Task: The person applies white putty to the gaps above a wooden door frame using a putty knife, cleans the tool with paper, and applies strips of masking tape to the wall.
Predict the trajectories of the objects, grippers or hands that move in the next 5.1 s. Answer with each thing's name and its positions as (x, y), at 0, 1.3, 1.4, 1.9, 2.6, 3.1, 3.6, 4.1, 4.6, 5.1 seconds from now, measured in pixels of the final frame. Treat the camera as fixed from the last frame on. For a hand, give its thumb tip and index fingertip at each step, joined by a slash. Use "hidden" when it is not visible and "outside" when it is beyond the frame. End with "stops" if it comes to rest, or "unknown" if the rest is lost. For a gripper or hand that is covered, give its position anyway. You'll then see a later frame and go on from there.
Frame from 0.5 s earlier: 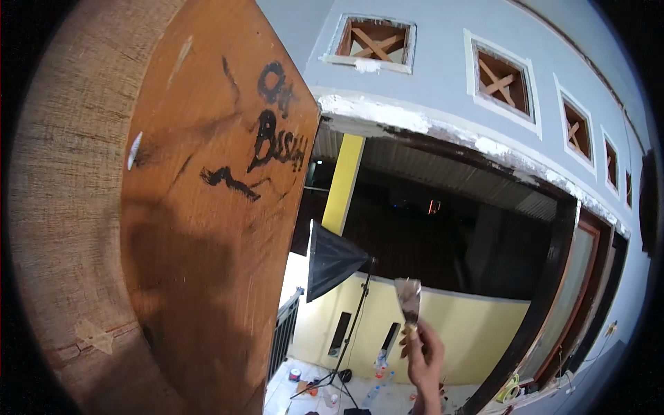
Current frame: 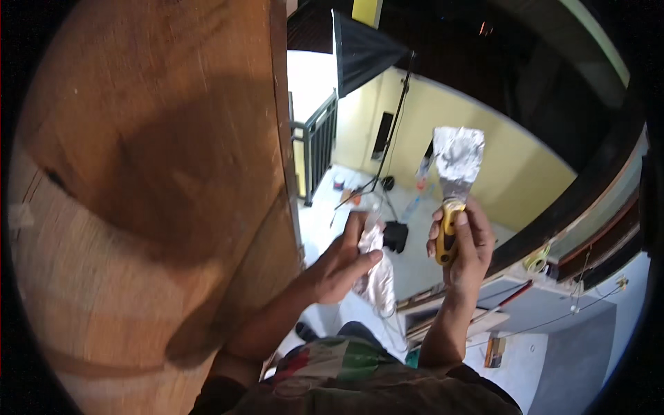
yellow-handled putty knife: (454, 192) (541, 343) (548, 342) (537, 343) (546, 364) (550, 368) (549, 363) (555, 376) (537, 374) (535, 368)
white plastic bag of putty: (377, 261) (498, 358) (503, 356) (501, 366) (509, 378) (519, 377) (519, 376) (511, 380) (505, 382) (500, 385)
left hand: (374, 249)/(374, 227) (507, 371)/(510, 340) (505, 380)/(512, 343) (505, 373)/(501, 360) (510, 378)/(506, 371) (521, 384)/(533, 355) (523, 376)/(531, 363) (517, 374)/(525, 353) (511, 375)/(520, 354) (509, 374)/(516, 352)
right hand: (461, 214)/(451, 196) (505, 366)/(521, 340) (514, 366)/(527, 338) (511, 368)/(520, 352) (518, 380)/(523, 370) (519, 376)/(525, 371) (517, 372)/(532, 363) (542, 393)/(543, 378) (531, 388)/(534, 378) (531, 381)/(530, 376)

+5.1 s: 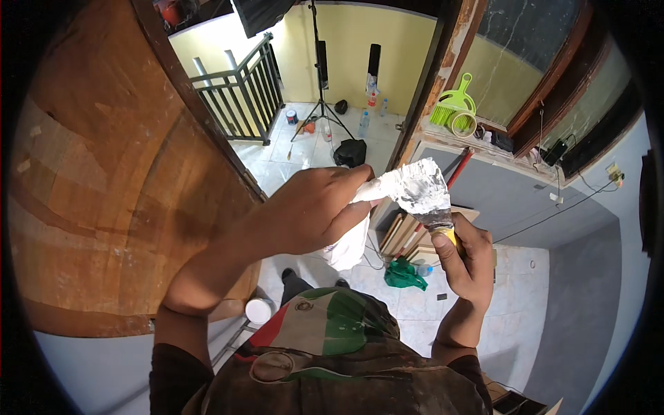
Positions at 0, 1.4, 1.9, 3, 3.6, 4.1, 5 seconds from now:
yellow-handled putty knife: (436, 213) (334, 99) hidden hidden hidden hidden hidden
white plastic bag of putty: (353, 226) (293, 262) (226, 182) (253, 114) (254, 107) hidden hidden
left hand: (362, 207)/(364, 172) (293, 231)/(297, 240) (222, 158)/(229, 167) (254, 108)/(263, 109) (259, 105)/(266, 110) (248, 103)/(257, 106) (274, 120)/(279, 112)
right hand: (433, 236)/(434, 230) (354, 105)/(329, 106) unknown

